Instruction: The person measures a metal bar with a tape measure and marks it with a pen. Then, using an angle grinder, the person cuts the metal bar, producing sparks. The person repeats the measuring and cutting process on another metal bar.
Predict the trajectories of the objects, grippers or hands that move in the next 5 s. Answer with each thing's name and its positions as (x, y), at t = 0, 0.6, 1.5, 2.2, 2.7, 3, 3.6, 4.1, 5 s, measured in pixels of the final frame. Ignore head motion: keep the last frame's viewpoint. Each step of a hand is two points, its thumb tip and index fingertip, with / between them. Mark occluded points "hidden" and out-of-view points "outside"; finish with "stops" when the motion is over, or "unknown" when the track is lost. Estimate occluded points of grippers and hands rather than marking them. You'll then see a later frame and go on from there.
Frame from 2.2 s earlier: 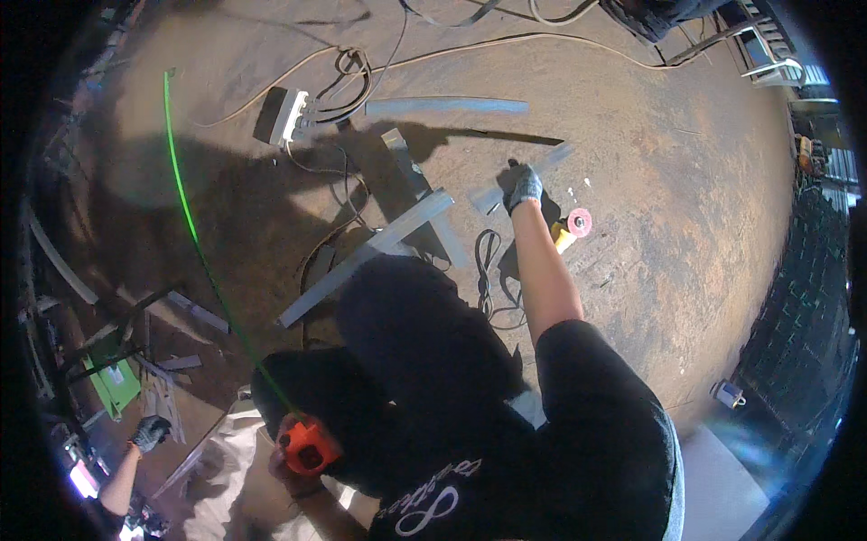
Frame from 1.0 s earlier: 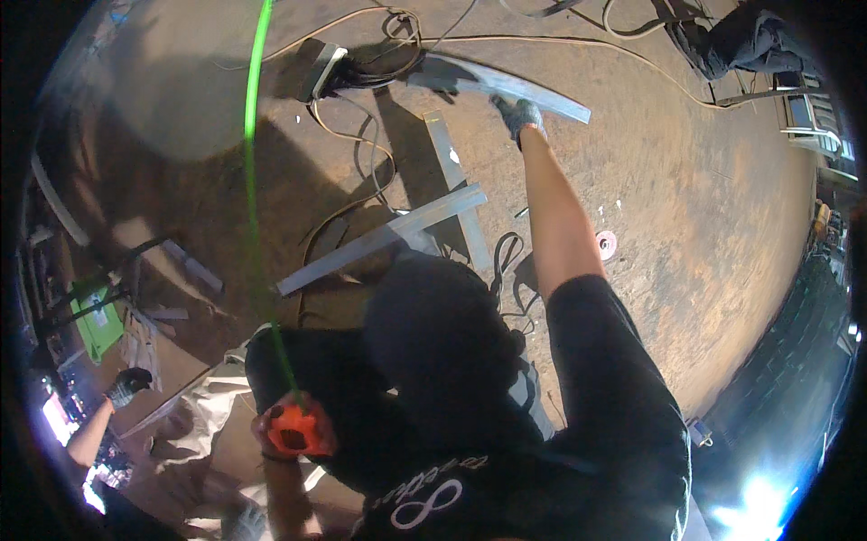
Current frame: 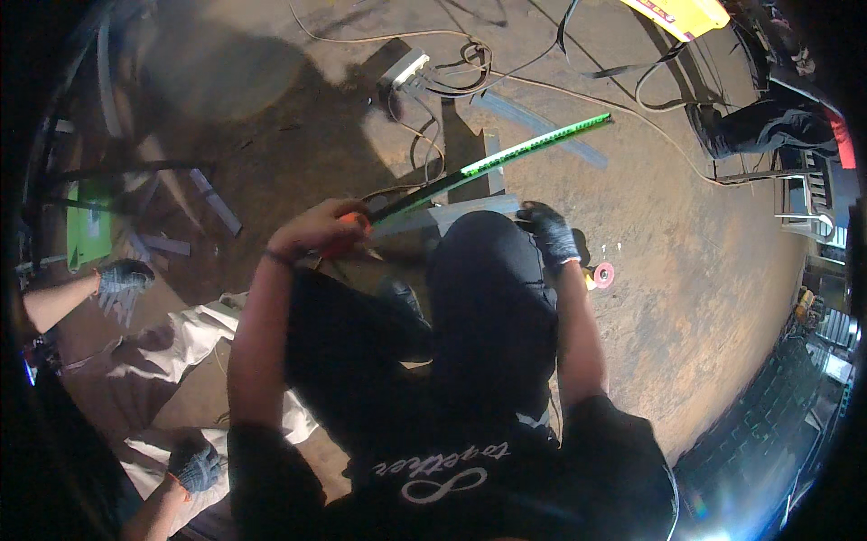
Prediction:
orange tape measure with green blade: (348, 229) (343, 233) (305, 237) (340, 233) (398, 231) (405, 228) (407, 236) (328, 193) (288, 383)
grey metal angle bar: (427, 218) (427, 228) (430, 227) (462, 219) (503, 224) (505, 223) (501, 226) (459, 169) (304, 212)
left hand: (364, 235)/(370, 221) (368, 230)/(369, 226) (318, 245)/(323, 242) (364, 230)/(368, 211) (415, 233)/(417, 221) (422, 230)/(414, 227) (414, 237)/(409, 232) (365, 185)/(378, 183) (308, 359)/(291, 337)
right hand: (525, 225)/(518, 210) (451, 220)/(445, 218) (447, 220)/(444, 222) (504, 214)/(501, 214) (548, 218)/(547, 216) (547, 215)/(546, 213) (546, 215)/(546, 211) (553, 139)/(548, 135) (507, 209)/(511, 205)

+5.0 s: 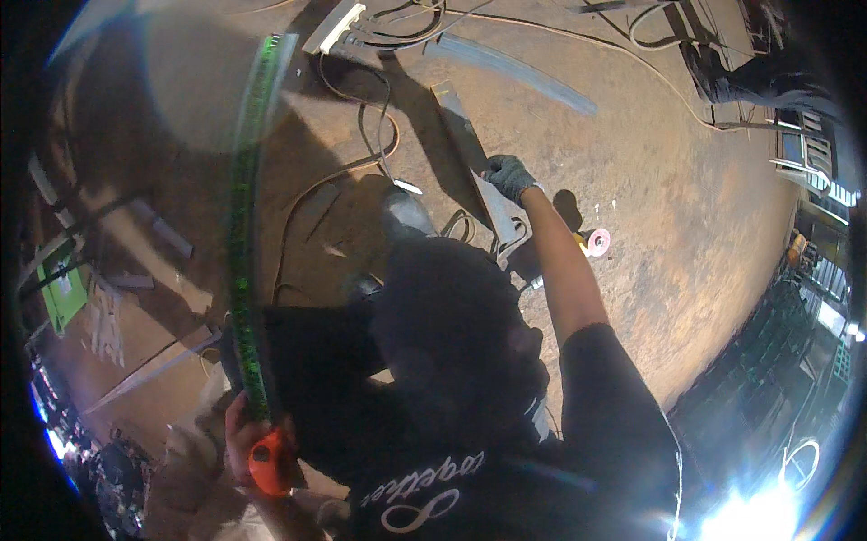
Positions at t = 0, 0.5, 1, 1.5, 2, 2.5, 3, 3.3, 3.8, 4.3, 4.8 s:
orange tape measure with green blade: (271, 460) (275, 460) (260, 427) (258, 445) (262, 440) (259, 440) (261, 452) (274, 476) (260, 463) (242, 446) (239, 450)
grey metal angle bar: (247, 223) (285, 224) (284, 215) (273, 223) (279, 244) (282, 215) (299, 199) (404, 258) (467, 367) (455, 362) (437, 328)
grey metal angle bar: (475, 162) (482, 151) (499, 115) (472, 134) stops
white chalk marking stick: (408, 187) (408, 187) (408, 187) (408, 187) (396, 184) (395, 180) (445, 140) (681, 231) (695, 280) (675, 288) (719, 288)
left hand: (282, 427)/(258, 411) (273, 417)/(271, 378) (275, 401)/(275, 366) (260, 412)/(261, 375) (263, 402)/(266, 370) (262, 404)/(265, 369) (261, 421)/(261, 382) (287, 446)/(285, 408) (286, 441)/(287, 398) (266, 432)/(270, 385) (260, 433)/(271, 392)
right hand: (482, 174)/(486, 168) (494, 158)/(496, 151) (506, 134)/(504, 127) (418, 165)/(421, 155) (399, 181)/(404, 173) (403, 186)/(406, 176) (448, 141)/(449, 144) (665, 220)/(667, 196) (676, 248)/(685, 234) (665, 265)/(674, 249) (725, 278)/(730, 250)

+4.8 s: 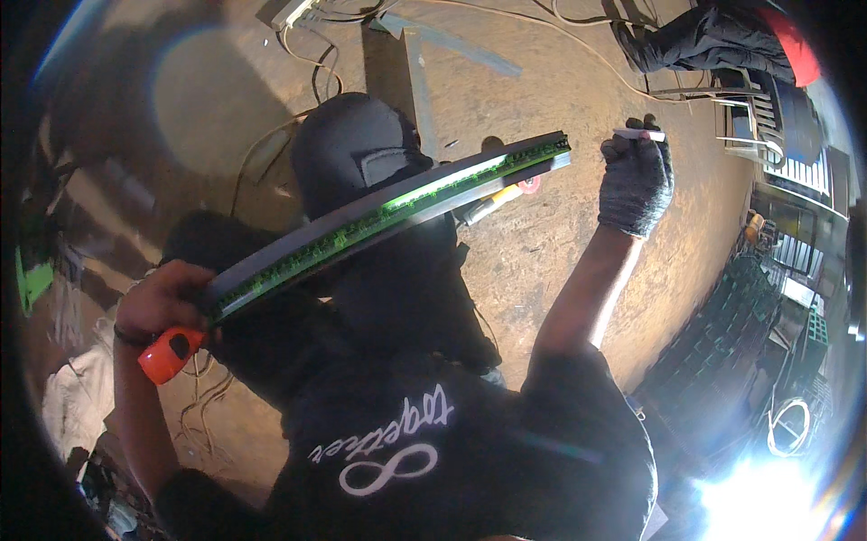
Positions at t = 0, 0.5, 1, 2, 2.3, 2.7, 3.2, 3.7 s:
orange tape measure with green blade: (171, 353) (175, 341) (182, 342) (174, 340) (168, 341) (173, 336) (181, 320) (182, 315)
grey metal angle bar: (379, 215) (320, 239) (339, 228) (395, 202) (400, 202) (296, 253) (282, 253) (276, 254)
white chalk marking stick: (639, 134) (482, 127) (165, 252) (226, 254) (223, 246) (219, 256) (207, 277) (206, 276)
left hand: (195, 331)/(213, 288) (207, 321)/(234, 290) (228, 301)/(249, 267) (223, 304)/(231, 269) (218, 308)/(230, 275) (220, 301)/(234, 260) (230, 293)/(242, 255) (233, 279)/(248, 268)
right hand: (646, 135)/(646, 117) (555, 113)/(547, 77) (326, 162)/(338, 128) (223, 262)/(229, 239) (223, 265)/(226, 235) (240, 254)/(242, 220) (254, 251)/(249, 227) (252, 243)/(250, 220)

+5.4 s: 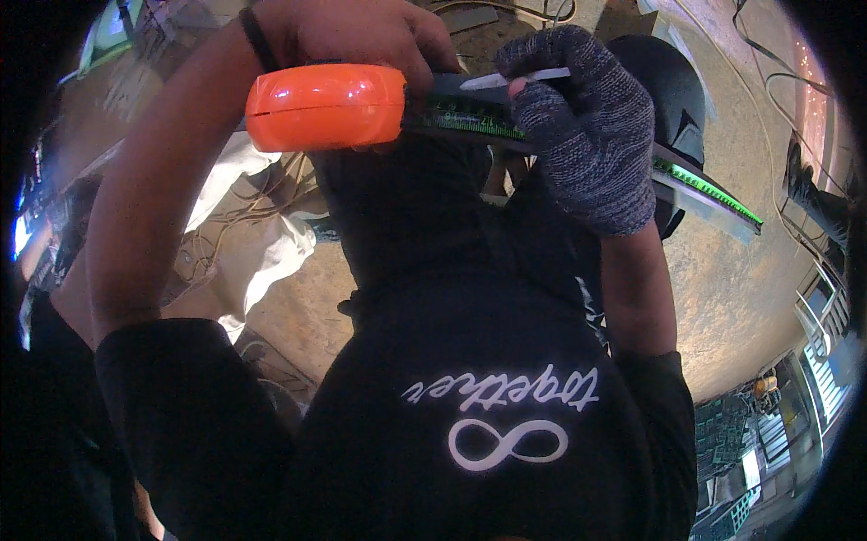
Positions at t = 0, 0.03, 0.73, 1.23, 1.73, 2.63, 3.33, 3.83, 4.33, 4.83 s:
orange tape measure with green blade: (327, 107) (325, 106) (299, 104) (340, 107) (358, 92) (356, 91) (311, 90) (231, 117) (253, 133) (299, 145)
grey metal angle bar: (490, 115) (490, 115) (481, 101) (541, 117) (546, 115) (548, 119) (541, 120) (585, 136) (491, 126) (582, 153)
white chalk marking stick: (515, 77) (515, 77) (503, 44) (504, 43) (497, 45) (496, 46) (490, 47) (426, 36) (460, 61) (619, 69)
left hand: (405, 108)/(431, 96) (403, 107)/(430, 93) (392, 91)/(410, 83) (394, 81)/(414, 58) (355, 119)/(389, 92) (355, 121)/(380, 97) (320, 117)/(340, 82) (306, 131)/(342, 98) (360, 174)/(388, 117) (401, 192)/(434, 127)
right hand: (519, 85)/(507, 62) (518, 85)/(507, 62) (504, 51)/(506, 32) (499, 55)/(505, 33) (495, 54)/(501, 37) (496, 55)/(503, 35) (489, 52)/(499, 31) (411, 57)/(427, 44) (458, 67)/(467, 46) (627, 93)/(623, 72)

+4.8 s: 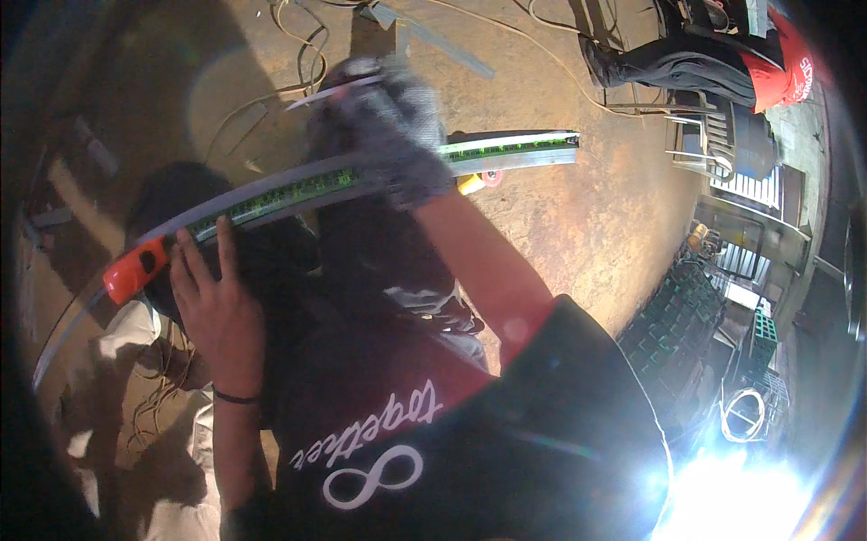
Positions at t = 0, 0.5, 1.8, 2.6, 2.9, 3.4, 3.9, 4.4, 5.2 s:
orange tape measure with green blade: (135, 268) (134, 265) (136, 268) (142, 266) (144, 262) (148, 253) (146, 251) (139, 253) (136, 253)
grey metal angle bar: (345, 177) (347, 174) (340, 175) (285, 193) (274, 197) (260, 198) (260, 196) (270, 193) (322, 179)
white chalk marking stick: (333, 92) (590, 93) (576, 91) (323, 108) (240, 156) (231, 188) (224, 180) (241, 117) (219, 155)
left hand: (221, 280)/(220, 215) (219, 278)/(219, 216) (226, 270)/(213, 217) (237, 269)/(222, 217) (239, 267)/(224, 215) (245, 265)/(213, 218) (242, 262)/(207, 218) (236, 261)/(197, 213) (235, 261)/(203, 205)
right hand: (346, 106)/(339, 92) (602, 94)/(596, 88) (583, 91)/(578, 85) (333, 96)/(327, 88) (237, 155)/(235, 143) (234, 195)/(222, 176) (229, 190)/(221, 171) (244, 115)/(244, 110) (223, 156)/(220, 146)

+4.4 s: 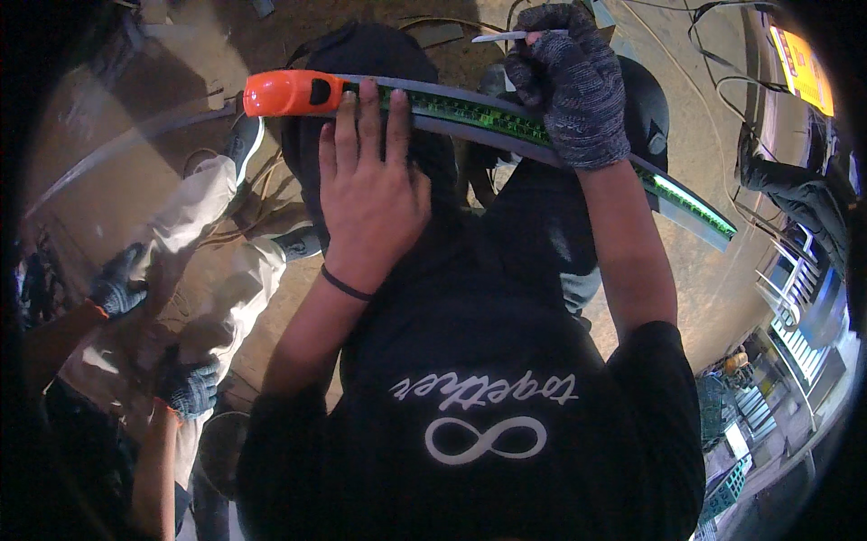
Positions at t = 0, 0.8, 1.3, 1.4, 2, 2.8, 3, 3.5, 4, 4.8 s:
orange tape measure with green blade: (293, 93) (296, 91) (295, 94) (298, 91) (300, 88) (299, 90) (300, 88) (303, 84) stops
grey metal angle bar: (490, 120) (536, 137) (490, 119) (490, 119) (492, 119) (485, 118) (480, 116) (470, 114) (456, 109) (444, 107)
white chalk marking stick: (519, 35) (465, 52) (492, 58) (496, 56) (498, 50) (459, 59) (456, 65) (445, 73) (433, 68) (428, 67)
left hand: (408, 162)/(397, 92) (403, 162)/(409, 87) (413, 164)/(421, 93) (416, 162)/(430, 92) (419, 161)/(427, 90) (421, 165)/(398, 89) (418, 166)/(395, 90) (429, 166)/(404, 88) (428, 161)/(403, 86) (431, 159)/(406, 88)
right hand: (528, 37)/(523, 31) (471, 56)/(468, 44) (498, 51)/(491, 49) (506, 51)/(499, 50) (501, 49)/(497, 48) (461, 75)/(452, 49) (456, 83)/(448, 56) (445, 82)/(441, 51) (435, 74)/(431, 41) (424, 71)/(424, 38)

